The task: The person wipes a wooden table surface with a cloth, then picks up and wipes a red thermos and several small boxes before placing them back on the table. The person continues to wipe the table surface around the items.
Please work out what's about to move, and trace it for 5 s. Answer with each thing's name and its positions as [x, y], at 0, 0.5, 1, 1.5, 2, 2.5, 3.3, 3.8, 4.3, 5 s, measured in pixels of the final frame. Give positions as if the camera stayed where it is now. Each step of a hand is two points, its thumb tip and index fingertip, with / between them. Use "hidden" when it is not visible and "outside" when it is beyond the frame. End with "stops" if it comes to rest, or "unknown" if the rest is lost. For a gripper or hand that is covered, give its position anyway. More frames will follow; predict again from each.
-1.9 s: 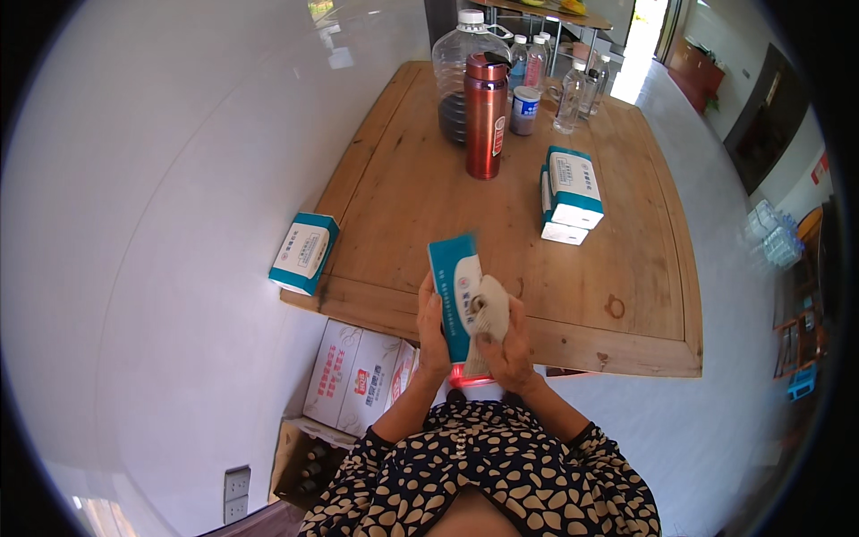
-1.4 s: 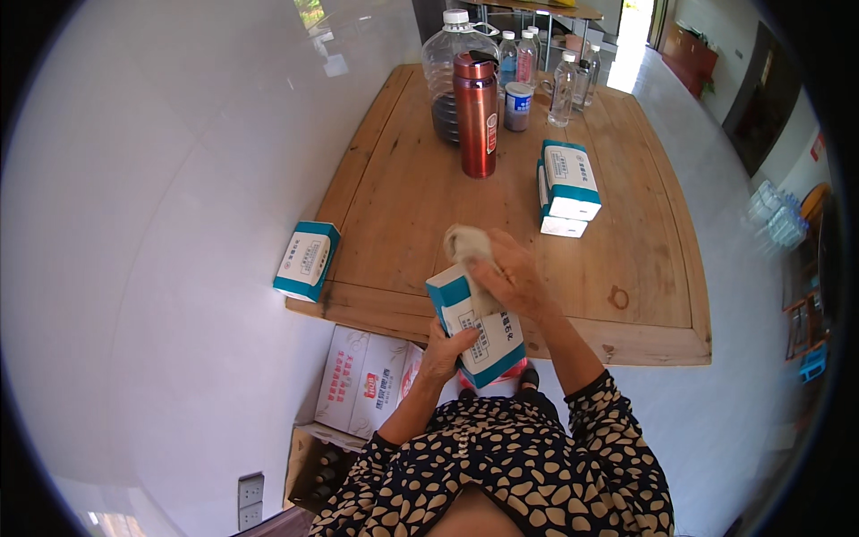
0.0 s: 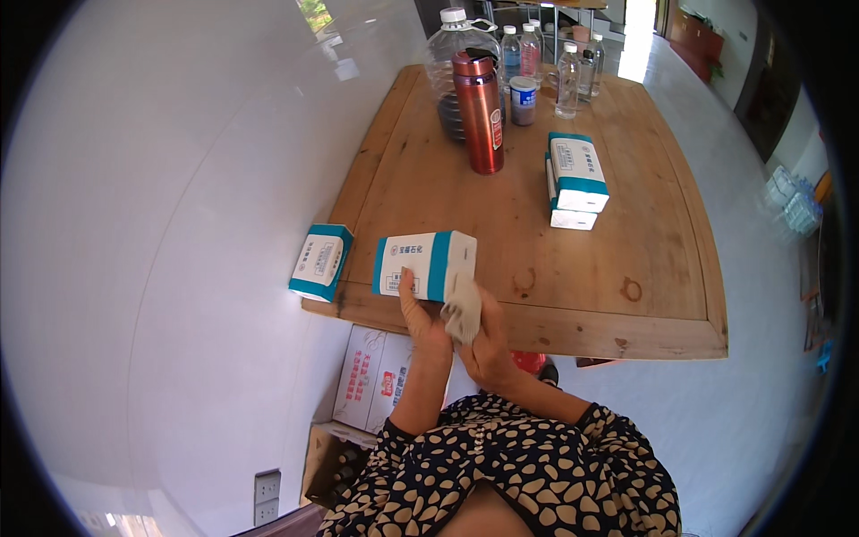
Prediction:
beige cloth: [462, 310] [473, 286] [479, 270] [532, 257] [571, 240] [627, 248] [613, 266] [618, 261] [611, 255] [661, 242]
teal and white tissue pack: [421, 266] [433, 275] [479, 327] [490, 293] [543, 255] [576, 146] stops
teal and white tissue pack: [321, 260] [321, 260] [321, 260] [321, 260] [321, 260] [321, 260] [321, 260] [324, 254] [428, 274] [669, 281]
left hand: [407, 268]/[422, 257] [416, 281]/[445, 263] [446, 324]/[474, 297] [469, 299]/[476, 278] [529, 251]/[509, 237] [560, 129]/[551, 135] [417, 210]/[389, 207] [344, 280]/[304, 272] [427, 313]/[392, 277] [667, 311]/[643, 257]
right hand: [455, 333]/[461, 300] [471, 318]/[479, 276] [495, 308]/[485, 266] [534, 259]/[509, 266] [586, 272]/[582, 240] [635, 262]/[630, 249] [622, 281]/[619, 264] [625, 278]/[627, 257] [614, 274]/[618, 256] [666, 263]/[671, 246]

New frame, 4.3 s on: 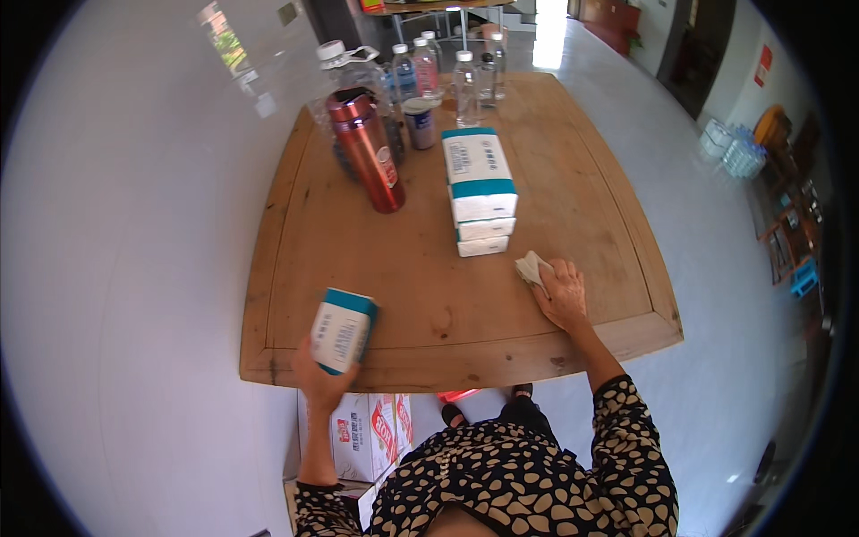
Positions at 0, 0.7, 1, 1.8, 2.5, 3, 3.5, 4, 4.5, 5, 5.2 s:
beige cloth: [532, 268] [584, 245] [580, 234] [575, 290] [603, 273] [620, 228] [641, 216] [659, 215] [655, 236] [679, 303] [678, 326]
teal and white tissue pack: [344, 330] [599, 286] [599, 287] [607, 267] [598, 271] [612, 272] [618, 244] [639, 260] [641, 292] [662, 336] [677, 314]
left hand: [353, 366]/[312, 337] [603, 313]/[564, 268] [599, 318]/[553, 279] [596, 313]/[554, 282] [591, 304]/[557, 277] [603, 310]/[569, 269] [610, 256]/[592, 248] [632, 268]/[612, 259] [623, 303]/[613, 286] [658, 347]/[633, 309] [671, 343]/[652, 312]
right hand: [538, 287]/[540, 269] [593, 265]/[596, 247] [589, 257]/[590, 243] [581, 321]/[579, 299] [595, 302]/[602, 283] [629, 232]/[612, 226] [641, 234]/[633, 217] [665, 247]/[651, 223] [672, 263]/[653, 232] [697, 317]/[675, 305] [693, 339]/[676, 324]

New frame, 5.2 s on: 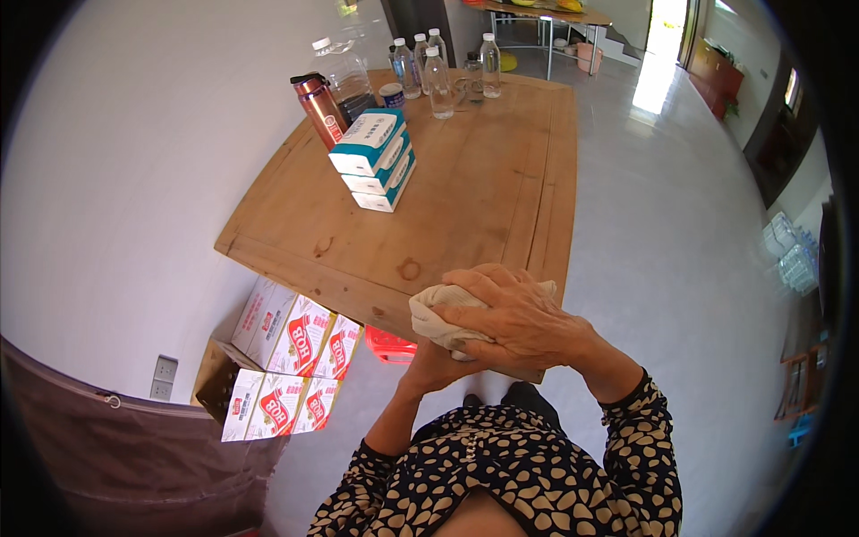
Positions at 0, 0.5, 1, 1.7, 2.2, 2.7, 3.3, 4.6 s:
beige cloth: [444, 314] [515, 292] [645, 248] [658, 196] [609, 152] [553, 129] [511, 92] [508, 144]
teal and white tissue pack: [496, 327] [576, 302] [642, 278] [640, 256] [583, 189] [559, 160] [533, 136] [491, 181]
left hand: [494, 362]/[480, 312] [522, 318]/[508, 273] [633, 300]/[627, 230] [635, 260]/[615, 233] [563, 177]/[563, 175] [557, 147]/[529, 151] [522, 127]/[507, 138] [490, 179]/[474, 186]
right hand: [465, 346]/[447, 313] [537, 317]/[529, 291] [649, 237]/[639, 258] [673, 205]/[650, 196] [618, 161]/[606, 145] [563, 137]/[550, 123] [524, 101]/[510, 93] [515, 146]/[506, 140]

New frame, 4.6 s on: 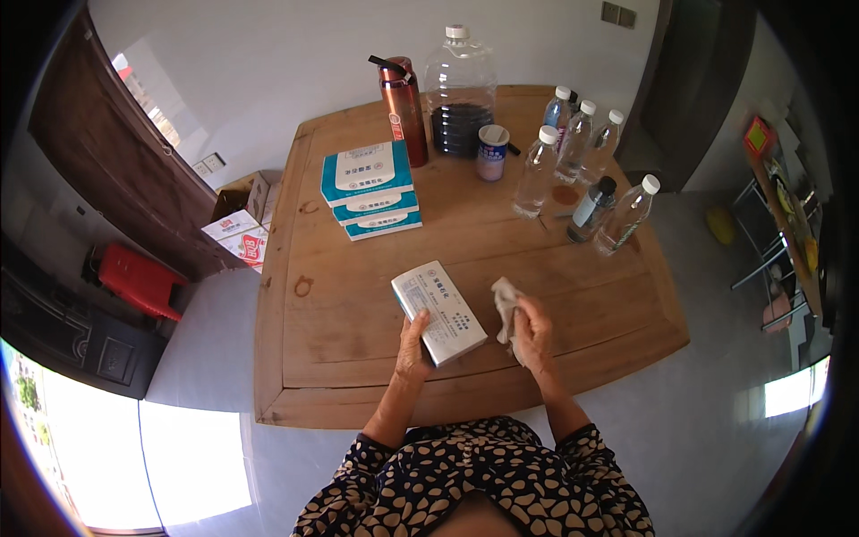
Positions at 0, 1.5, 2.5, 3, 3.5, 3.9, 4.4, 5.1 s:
beige cloth: [506, 307] [414, 312] [390, 312] [436, 300] [431, 316] [432, 334] [417, 302] [444, 310]
teal and white tissue pack: [439, 313] [402, 337] [409, 336] [414, 329] [400, 329] [399, 320] [413, 362] [419, 329]
left hand: [427, 311]/[431, 298] [434, 347]/[397, 310] [435, 349]/[400, 322] [438, 358]/[409, 318] [372, 325]/[408, 309] [380, 314]/[386, 299] [382, 330]/[421, 320] [400, 327]/[412, 305]
right hand: [510, 317]/[509, 301] [416, 331]/[415, 316] [411, 336]/[397, 318] [452, 292]/[432, 284] [433, 323]/[437, 294] [432, 343]/[439, 313] [422, 318]/[421, 292] [446, 307]/[448, 288]

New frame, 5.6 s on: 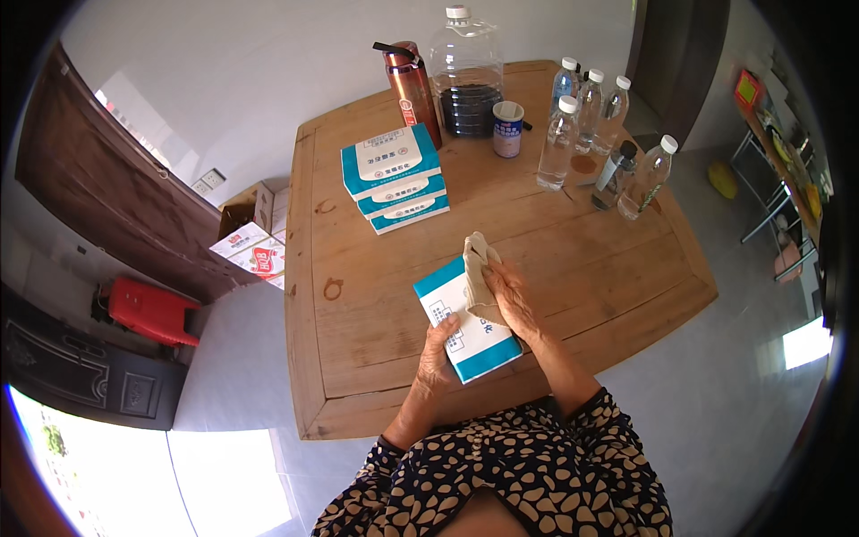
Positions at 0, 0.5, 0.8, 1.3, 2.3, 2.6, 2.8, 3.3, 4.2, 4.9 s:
beige cloth: [479, 274] [480, 267] [432, 326] [447, 287] [507, 297] [502, 291] [500, 253] [498, 225] [319, 266] [288, 315]
teal and white tissue pack: [466, 320] [428, 291] [435, 284] [461, 334] [422, 247] [422, 238] stops
left hand: [454, 318]/[464, 298] [405, 286]/[434, 273] [405, 297]/[433, 280] [466, 338]/[464, 307] [417, 244]/[413, 261] [422, 237]/[421, 258] [417, 248]/[405, 274] [388, 311]/[381, 312] [345, 403]/[328, 393] [346, 402]/[316, 393]
right hand: [487, 274]/[477, 269] [475, 294]/[477, 264] [445, 349]/[436, 330] [458, 306]/[440, 290] [519, 308]/[509, 288] [513, 303]/[504, 280] [508, 264]/[501, 241] [504, 237]/[499, 212] [328, 282]/[319, 260] [301, 330]/[287, 310]

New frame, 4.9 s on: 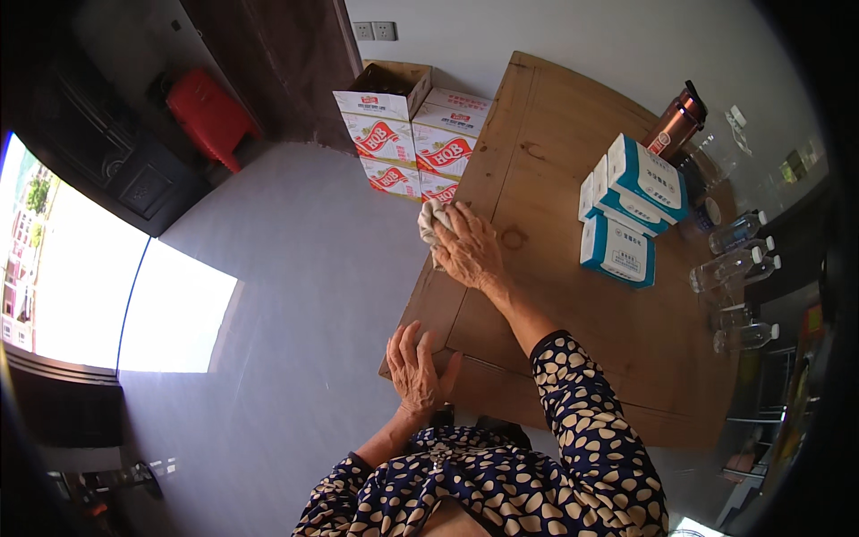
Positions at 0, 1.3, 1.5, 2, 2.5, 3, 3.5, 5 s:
beige cloth: [434, 224] [690, 414] [708, 419] [692, 355] [606, 294] [621, 396] [694, 404] [700, 414]
teal and white tissue pack: [619, 250] [619, 250] [619, 250] [619, 250] [591, 244] [580, 241] [587, 247] [626, 258]
left hand: [452, 356]/[431, 331] [559, 383]/[559, 371] [561, 383]/[562, 372] [568, 391]/[567, 376] [581, 401]/[568, 377] [555, 334]/[535, 304] [565, 260]/[532, 212] [568, 405]/[570, 378]
right hand: [437, 248]/[436, 219] [675, 425]/[693, 415] [696, 423]/[709, 418] [679, 359]/[695, 353] [590, 319]/[607, 294] [612, 424]/[625, 398] [681, 415]/[696, 405] [686, 426]/[703, 415]

